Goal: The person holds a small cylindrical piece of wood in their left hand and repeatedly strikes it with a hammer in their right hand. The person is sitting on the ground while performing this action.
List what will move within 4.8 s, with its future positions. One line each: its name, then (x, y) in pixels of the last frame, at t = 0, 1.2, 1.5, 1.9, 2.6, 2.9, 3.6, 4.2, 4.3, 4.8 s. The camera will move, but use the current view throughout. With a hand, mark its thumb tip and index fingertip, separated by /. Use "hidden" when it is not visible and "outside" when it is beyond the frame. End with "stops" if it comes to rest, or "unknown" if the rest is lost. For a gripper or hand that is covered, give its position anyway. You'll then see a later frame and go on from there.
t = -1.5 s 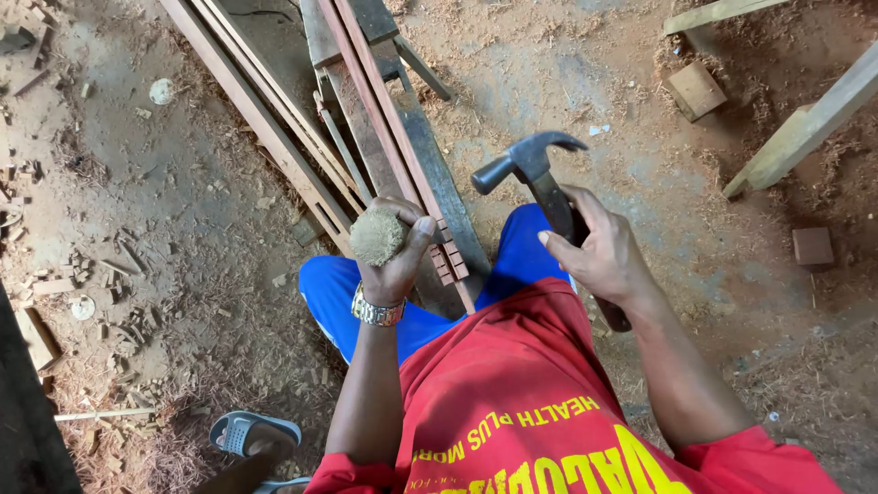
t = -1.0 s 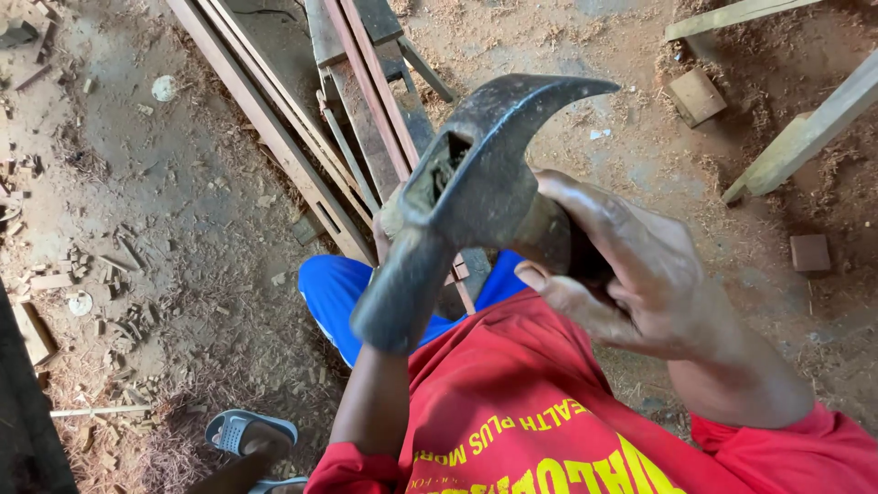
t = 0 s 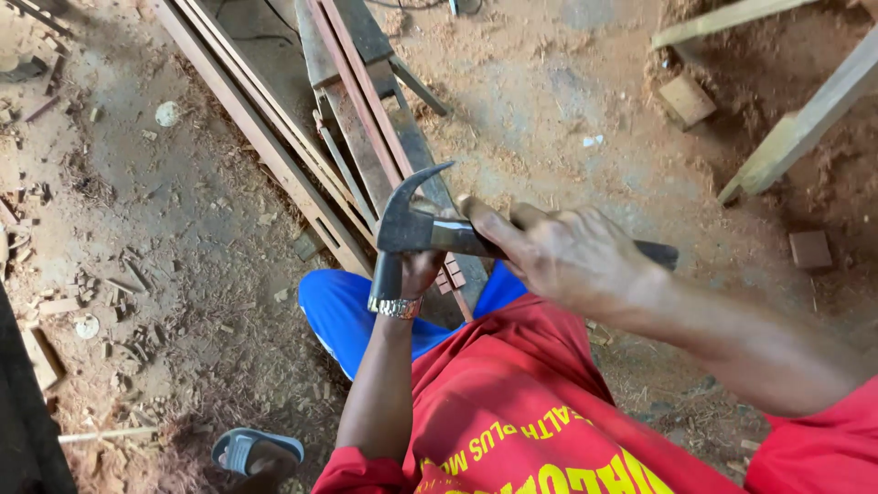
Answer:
claw hammer with dark handle: (469, 237) (459, 245) (460, 244) (469, 245) (475, 227) (513, 190) (489, 220) (495, 217) (495, 218) (509, 199)
chisel with round wooden handle: hidden (386, 230) (387, 232) (391, 234) (417, 211) (434, 212) (424, 222) (423, 227) (423, 228) (425, 219)
left hand: (442, 234)/(440, 229) (443, 216)/(432, 215) (447, 218)/(439, 216) (457, 226)/(450, 213) (462, 222)/(451, 196) (467, 216)/(455, 194) (469, 225)/(460, 209) (471, 226)/(462, 218) (470, 227)/(461, 214) (471, 223)/(458, 211)
right hand: (512, 249)/(479, 209) (473, 271)/(461, 214) (471, 278)/(462, 220) (468, 277)/(463, 222) (481, 262)/(483, 212) (513, 236)/(523, 189) (521, 239)/(509, 194) (524, 231)/(528, 205) (522, 236)/(524, 204) (543, 227)/(513, 164)

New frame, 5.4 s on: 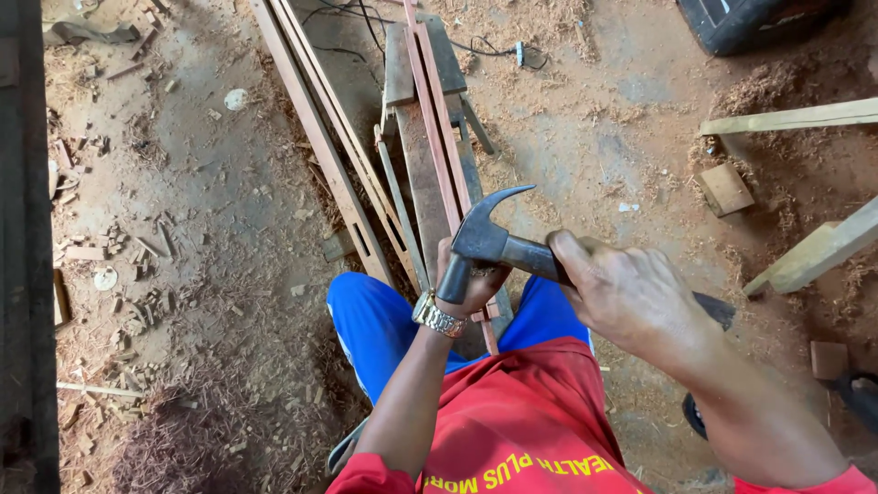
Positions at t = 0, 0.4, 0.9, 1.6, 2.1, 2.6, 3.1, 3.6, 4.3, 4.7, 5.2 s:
claw hammer with dark handle: (540, 259) (540, 258) (544, 243) (580, 258) (561, 279) (563, 298) (552, 301) (548, 302) stops
chisel with round wooden handle: (480, 269) (483, 270) (493, 256) (491, 238) (482, 231) (485, 219) (492, 221) (479, 214) (476, 223) stops
left hand: (516, 258)/(508, 245) (517, 259)/(509, 246) (515, 261)/(502, 249) (524, 246)/(513, 225) (503, 239)/(501, 215) (513, 232)/(507, 206) (519, 237)/(513, 220) (506, 231)/(498, 204) (503, 236)/(495, 217) (504, 235)/(497, 215) (506, 243)/(496, 218)
right hand: (570, 274)/(567, 245) (571, 278)/(567, 240) (567, 272)/(562, 225) (551, 278)/(565, 268) (538, 296)/(549, 289) (545, 307)/(553, 303) (545, 311)/(550, 303) (537, 312)/(542, 302) (536, 315)/(544, 307) stops

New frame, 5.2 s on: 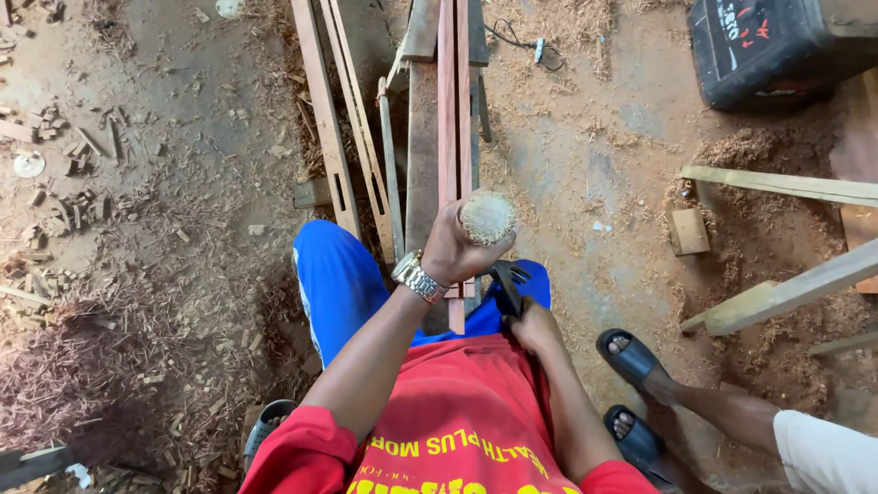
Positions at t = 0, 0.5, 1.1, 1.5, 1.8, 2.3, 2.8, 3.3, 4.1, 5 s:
chisel with round wooden handle: (487, 217) (490, 224) (498, 228) (498, 233) (500, 231) (495, 230) (485, 231) (481, 232) (476, 224) (448, 225)
left hand: (515, 238)/(510, 212) (515, 244)/(510, 223) (521, 247)/(516, 225) (520, 251)/(514, 230) (522, 251)/(518, 228) (519, 250)/(513, 224) (495, 225)/(502, 207) (511, 246)/(501, 226) (509, 236)/(498, 225) (491, 231)/(480, 225)

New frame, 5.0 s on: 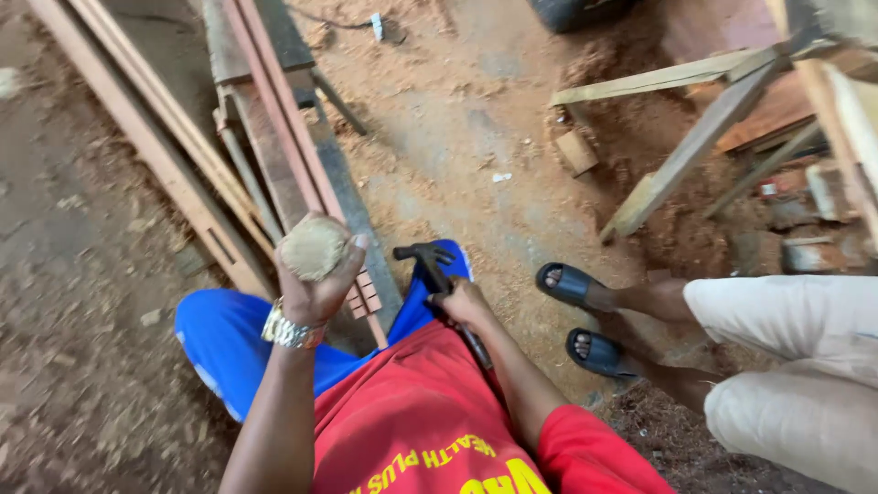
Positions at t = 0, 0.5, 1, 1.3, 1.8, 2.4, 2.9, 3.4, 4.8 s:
chisel with round wooden handle: (317, 251) (269, 235) (313, 255) (314, 257) (304, 244) (297, 260) (276, 259) (285, 287) (311, 276)
left hand: (365, 238)/(350, 237) (326, 229)/(313, 222) (362, 246)/(347, 245) (364, 247)/(349, 238) (360, 236)/(344, 227) (357, 248)/(341, 241) (339, 244)/(324, 237) (346, 267)/(331, 264) (368, 262)/(357, 259)

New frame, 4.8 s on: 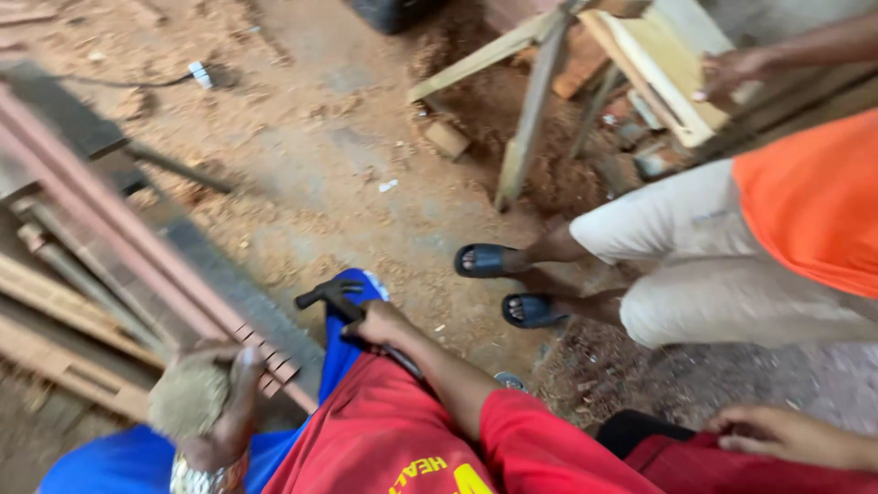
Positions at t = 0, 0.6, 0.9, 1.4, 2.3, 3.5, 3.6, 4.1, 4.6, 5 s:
claw hammer with dark handle: (357, 320) (360, 315) (349, 316) (352, 313) (314, 275) (237, 327) (239, 336) (238, 348) (252, 339) (239, 337)
chisel with round wooden handle: (191, 397) (216, 374) (186, 404) (180, 386) (195, 362) (202, 348) (210, 347) (238, 364) (249, 359) (242, 360)
left hand: (252, 352)/(240, 353) (273, 339)/(261, 345) (242, 362)/(224, 369) (230, 354)/(216, 355) (239, 337)/(218, 336) (259, 330)/(238, 318) (249, 330)/(236, 313) (264, 330)/(241, 321) (272, 336)/(250, 328) (267, 326)/(236, 312)
right hand: (342, 332)/(356, 327) (347, 328)/(361, 316) (340, 335)/(350, 325) (338, 331)/(346, 324) (314, 314)/(300, 256) (285, 344)/(209, 293) (274, 353)/(203, 307) (293, 345)/(213, 307) (305, 338)/(228, 299) (295, 333)/(202, 285)

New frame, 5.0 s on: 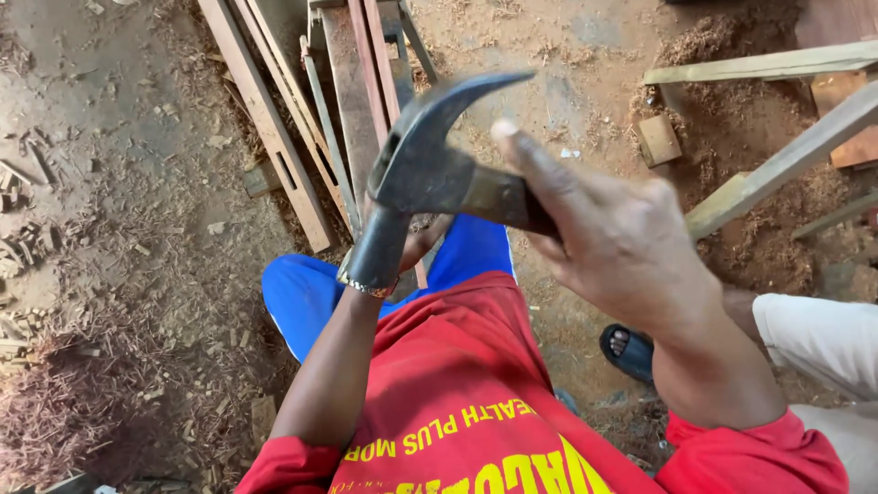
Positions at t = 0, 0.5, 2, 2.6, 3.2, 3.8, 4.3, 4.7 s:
claw hammer with dark handle: (494, 195) (475, 199) (476, 207) (472, 208) (577, 182) (576, 180) (569, 180) (563, 178)
chisel with round wooden handle: (418, 222) (413, 215) hidden hidden (415, 133) (443, 135) stops
left hand: (454, 209)/(438, 181) (453, 209)/(443, 186) (442, 200)/(448, 192) (452, 200)/(443, 190) (457, 158)/(418, 108) (478, 162)/(466, 143) (478, 162)/(466, 146) (475, 157)/(460, 138)
right hand: (524, 223)/(516, 130) (513, 232)/(487, 156) (513, 226)/(492, 162) (494, 239)/(481, 161) (543, 205)/(568, 166) (546, 200)/(570, 166) (541, 202)/(564, 165) (534, 202)/(558, 163)

